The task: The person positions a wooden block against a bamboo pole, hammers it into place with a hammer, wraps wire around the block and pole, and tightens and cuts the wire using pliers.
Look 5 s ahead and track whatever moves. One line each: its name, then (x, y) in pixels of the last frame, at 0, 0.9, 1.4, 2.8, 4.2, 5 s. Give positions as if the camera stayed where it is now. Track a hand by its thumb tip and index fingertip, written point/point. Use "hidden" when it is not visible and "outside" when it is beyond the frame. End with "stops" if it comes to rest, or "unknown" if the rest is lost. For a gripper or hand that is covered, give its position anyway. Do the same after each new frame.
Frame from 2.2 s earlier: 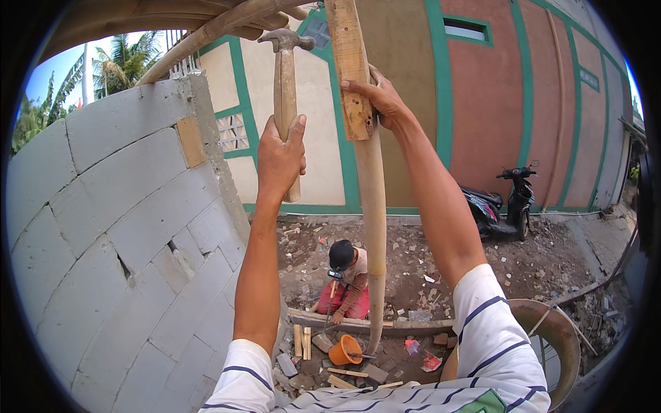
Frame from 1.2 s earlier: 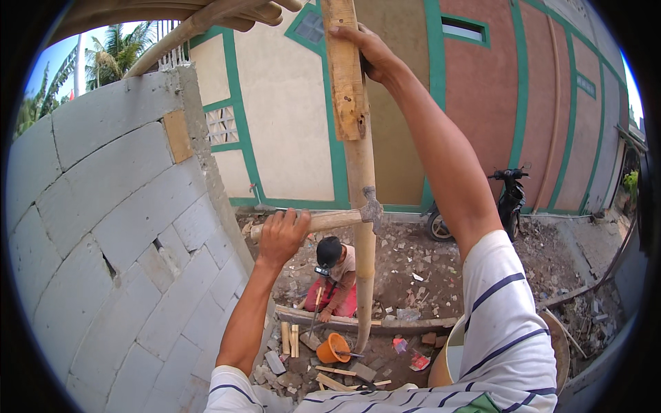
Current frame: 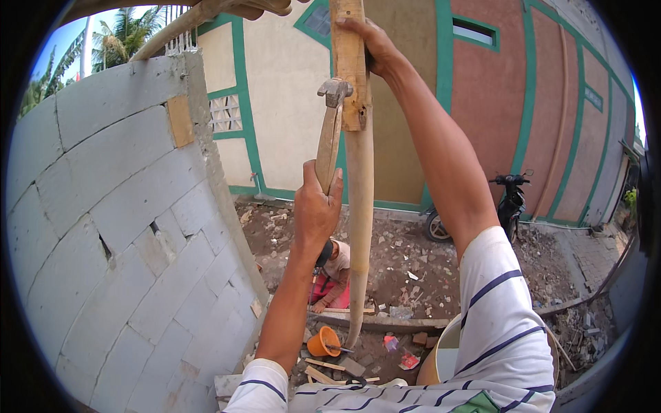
claw hammer with wooden handle: (327, 150) (325, 151) (314, 148) (39, 175) (299, 220) (302, 292)
left hand: (338, 170)/(317, 161) (337, 173)/(318, 173) (327, 170)/(307, 168) (127, 133)/(174, 137) (314, 230)/(311, 239) (314, 285)/(311, 292)
right hand: (340, 22)/(341, 24) (337, 25)/(339, 24) (339, 22)/(342, 22) (336, 20)/(338, 17) (346, 25)/(349, 26) (346, 24)/(354, 27)

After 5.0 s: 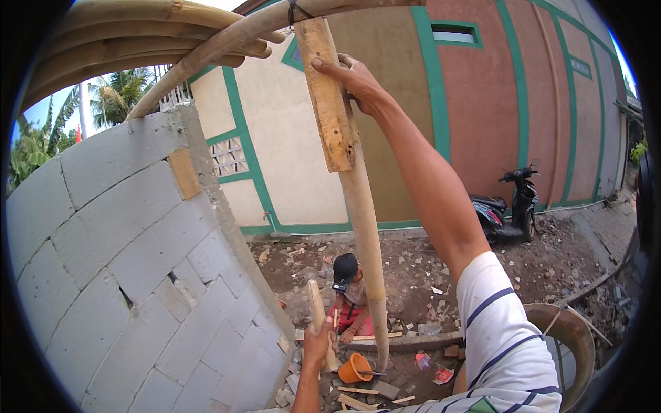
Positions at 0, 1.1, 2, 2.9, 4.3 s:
claw hammer with wooden handle: (320, 325) (325, 355) (334, 395) hidden (393, 404)
left hand: (330, 317)/(329, 324) (334, 350)/(334, 356) (341, 394)/(339, 400) (393, 381)/(395, 375) (394, 401)/(402, 406)
right hand: (314, 64)/(326, 62) (305, 100)/(331, 69) (308, 99)/(350, 63) (399, 367)/(402, 370) (407, 412)/(409, 407)

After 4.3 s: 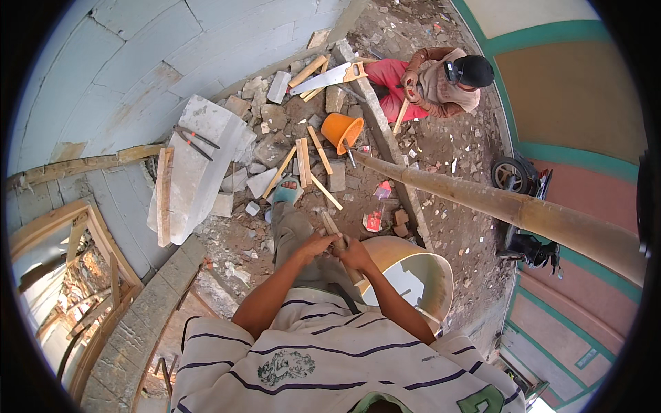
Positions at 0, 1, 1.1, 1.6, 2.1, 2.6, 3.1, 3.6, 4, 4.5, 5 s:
claw hammer with wooden handle: (337, 237) (252, 183) (252, 179) stops
bundle of dark tie wire: hidden (314, 152) (314, 152) (314, 152) (318, 162) (327, 201) (334, 220) (342, 245) (345, 254) (336, 248) (323, 235)
left hand: (340, 233)/(338, 241) (255, 190)/(247, 181) (253, 184)/(245, 173) (252, 196)/(244, 184) (292, 205)/(289, 204) (327, 212)/(327, 216) (340, 233)/(336, 237) (354, 266)/(352, 263) (357, 275)/(355, 275) (347, 273)/(340, 274) (330, 256)/(330, 250)
right hand: (333, 253)/(338, 245) (347, 193)/(348, 185) (343, 178)/(343, 170) (337, 165)/(336, 163) (336, 179)/(338, 175) (327, 219)/(326, 217) (343, 243)/(342, 239) (355, 265)/(354, 260) (356, 272)/(353, 266) (350, 266)/(347, 266) (351, 253)/(345, 256)

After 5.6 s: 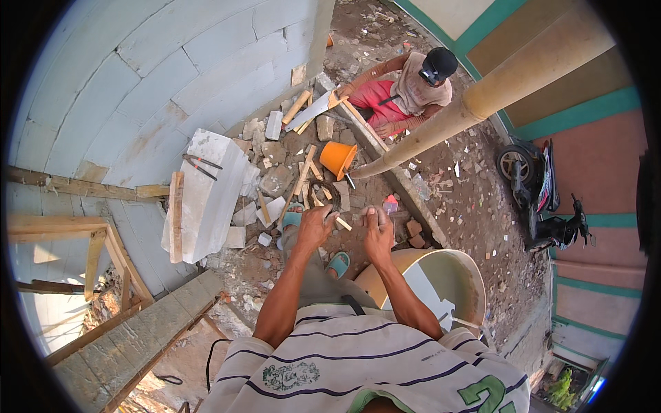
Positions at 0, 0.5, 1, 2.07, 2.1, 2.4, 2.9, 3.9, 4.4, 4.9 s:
bundle of dark tie wire: (323, 192) (271, 169) hidden (305, 247) (305, 247) (305, 247) (305, 247) (305, 247) hidden hidden
single strand of thin wire: (356, 212) (418, 180) (403, 189) (459, 210) (459, 213) (424, 216) (427, 231) (414, 233) (546, 183) hidden
left hand: (335, 214)/(328, 211) (294, 187)/(289, 181) (397, 209)/(394, 185) (426, 234)/(429, 233) (426, 239)/(430, 238) (419, 226)/(412, 220) (374, 232)/(386, 220) (318, 152)/(350, 135) (410, 171)/(453, 151) unknown
right hand: (373, 207)/(364, 216) (425, 178)/(415, 188) (417, 188)/(410, 195) (506, 181)/(496, 189) (509, 182)/(501, 190) (483, 211)/(509, 193) (474, 234)/(466, 221) (513, 239)/(501, 229) (607, 234)/(598, 223) unknown

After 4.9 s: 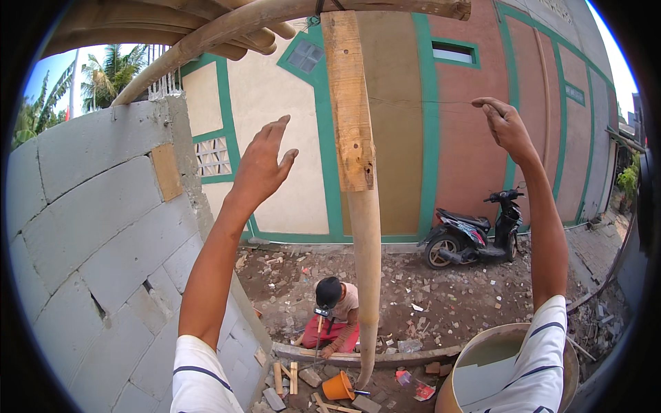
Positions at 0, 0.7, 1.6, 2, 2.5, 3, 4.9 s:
single strand of thin wire: (413, 101) (359, 51) (342, 40) (349, 36) (356, 33) (359, 29) hidden
left hand: (293, 150)/(286, 117) (298, 77)/(302, 51) (326, 25)/(323, 16) (375, 20)/(374, 12) (381, 44)/(358, 27) (364, 22)/(357, 22) unknown
right hand: (485, 107)/(475, 107) (391, 45)/(378, 50) (352, 36)/(362, 38) (343, 38)/(353, 34) (362, 26)/(373, 28) (368, 23)/(367, 34) unknown

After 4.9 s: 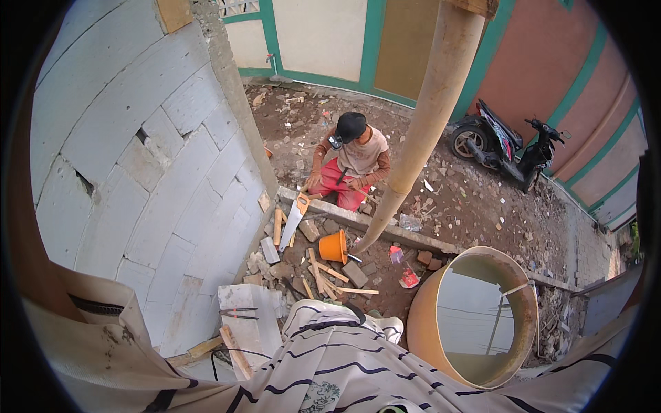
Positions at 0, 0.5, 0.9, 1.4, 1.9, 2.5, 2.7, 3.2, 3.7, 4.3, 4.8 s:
pliers with black and orange handles: (239, 313) (239, 313) (239, 313) hidden hidden (291, 232) (395, 163) hidden hidden hidden hidden

